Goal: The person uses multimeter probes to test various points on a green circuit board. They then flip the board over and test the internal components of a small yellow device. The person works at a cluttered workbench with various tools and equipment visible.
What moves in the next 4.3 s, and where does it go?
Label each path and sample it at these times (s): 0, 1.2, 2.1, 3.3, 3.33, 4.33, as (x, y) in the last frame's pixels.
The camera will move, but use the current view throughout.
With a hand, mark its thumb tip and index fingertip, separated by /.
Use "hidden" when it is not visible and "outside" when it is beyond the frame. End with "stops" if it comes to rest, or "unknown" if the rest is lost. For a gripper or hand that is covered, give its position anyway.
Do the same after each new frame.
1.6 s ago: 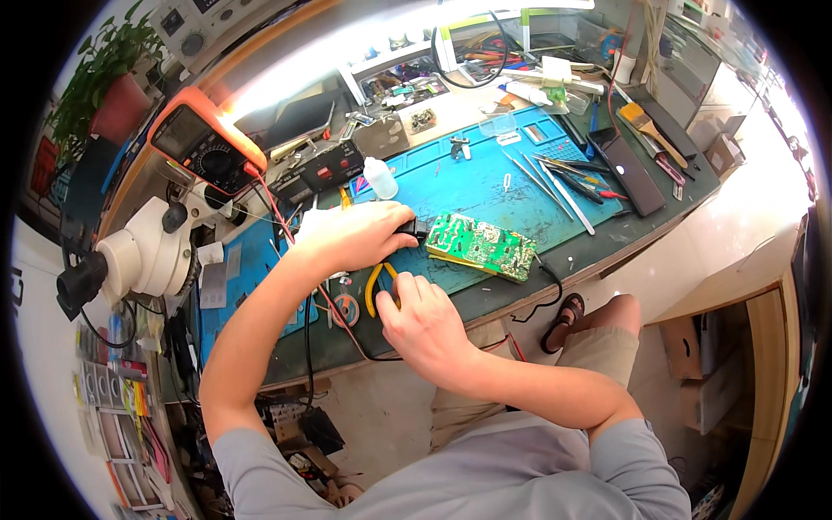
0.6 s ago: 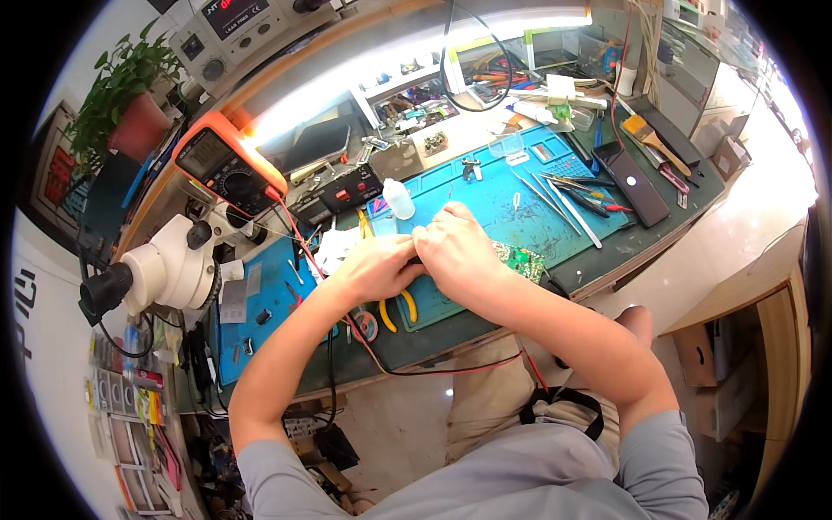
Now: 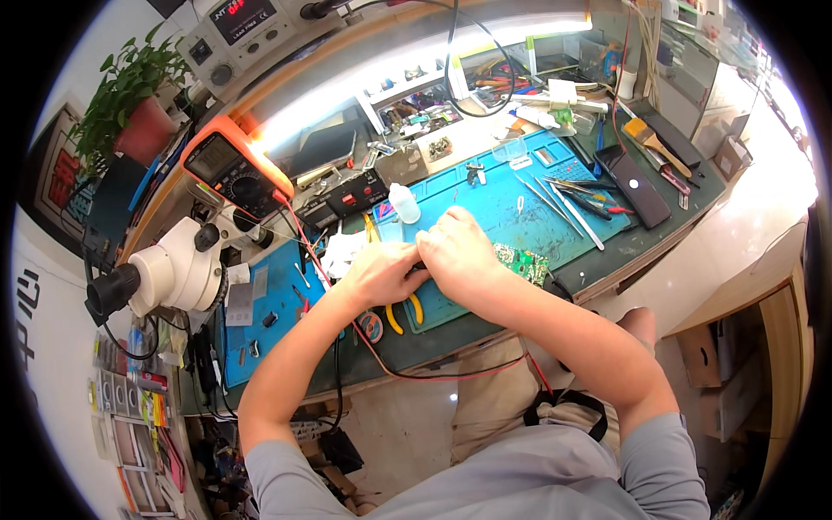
green and yellow power supply circuit board: (512, 263) (510, 262) (497, 265) (492, 260) stops

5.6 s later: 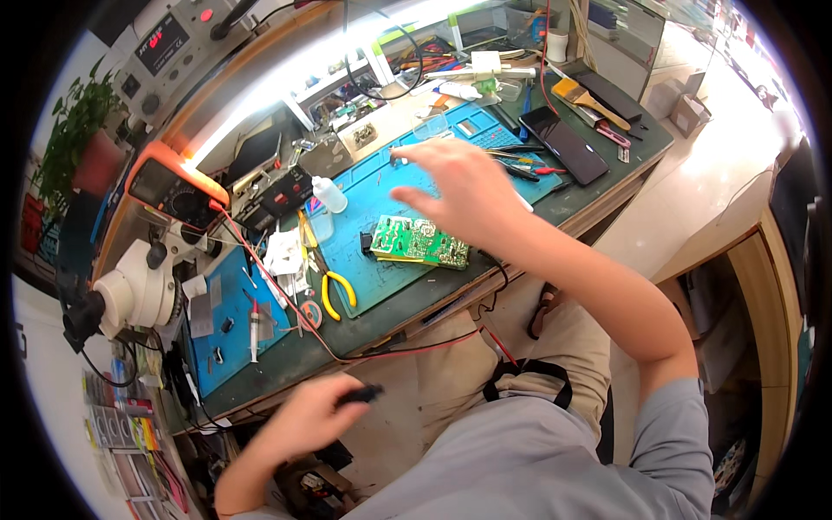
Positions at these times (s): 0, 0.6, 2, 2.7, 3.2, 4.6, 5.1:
green and yellow power supply circuit board: (420, 243) (420, 243) (421, 242) (422, 241) (424, 226) (417, 235) (416, 237)
black power cord with plug: (363, 394) (411, 375) (406, 370) stops
left hand: (363, 411)/(364, 395) (413, 386)/(407, 371) (361, 256)/(366, 227) (361, 255)/(365, 227) (357, 247)/(358, 221) (337, 270)/(347, 261) (333, 265)/(327, 252)
right hand: (397, 196)/(401, 153) (474, 272)/(484, 231) (497, 249)/(498, 237) (486, 235)/(485, 234) (483, 207)/(484, 207) (508, 233)/(509, 216) (569, 172)/(561, 180)

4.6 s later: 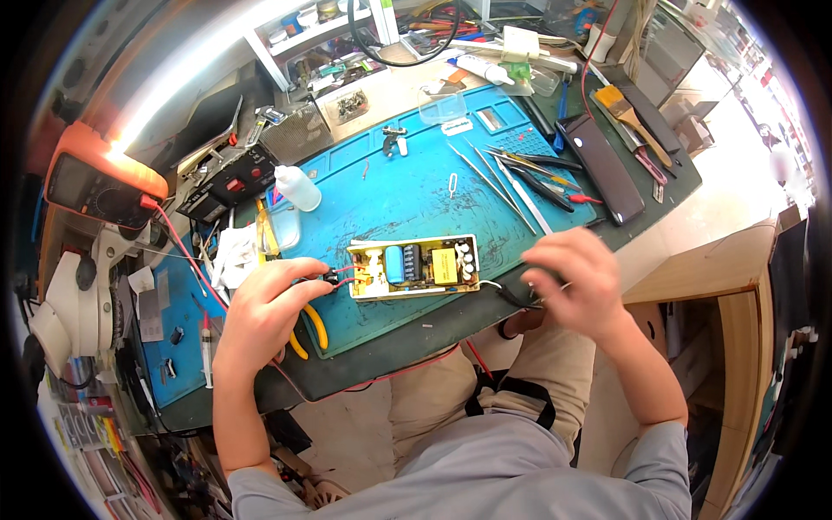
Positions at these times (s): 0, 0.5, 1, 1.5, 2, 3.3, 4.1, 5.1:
red multimeter probe with lead: (480, 360) (480, 360) (480, 360) (464, 367) (525, 395) (535, 274) (504, 309) (498, 314)
black multimeter probe with lead: hidden hidden hidden (430, 384) outside (251, 360) (318, 240) (326, 240)
left hand: (305, 295)/(318, 287) (300, 299)/(293, 277) (256, 468)/(256, 465) (432, 374)/(439, 369) (414, 489)/(432, 496) (362, 303)/(360, 285) (384, 326)/(385, 300) (384, 324)/(388, 301)
right hand: (526, 275)/(533, 257) (611, 214)/(594, 216) (648, 217)/(629, 208) (456, 384)/(452, 362) (518, 351)/(522, 354) (501, 285)/(501, 270) (440, 303)/(457, 284) (439, 298)/(455, 285)

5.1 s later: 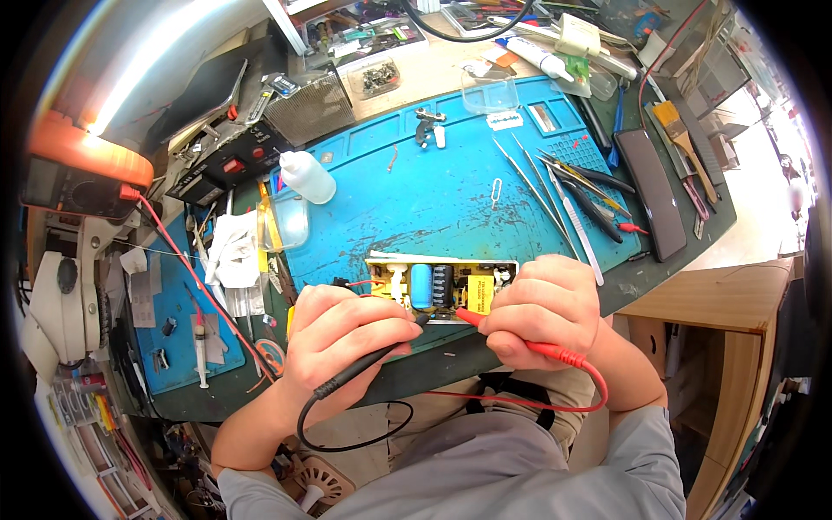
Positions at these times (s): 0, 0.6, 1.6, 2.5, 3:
red multimeter probe with lead: (523, 338) (523, 331) (524, 332) (611, 276) (571, 206)
black multimeter probe with lead: (364, 361) (389, 355) (383, 355) (359, 401) (382, 391)
left hand: (401, 347)/(411, 328) (410, 343)/(417, 326) (408, 343)/(420, 324) (391, 375)/(394, 368) (388, 385)/(396, 375)
right hand: (471, 332)/(492, 321) (490, 317)/(501, 318) (488, 315)/(502, 318) (636, 283)/(600, 271) (604, 216)/(559, 207)

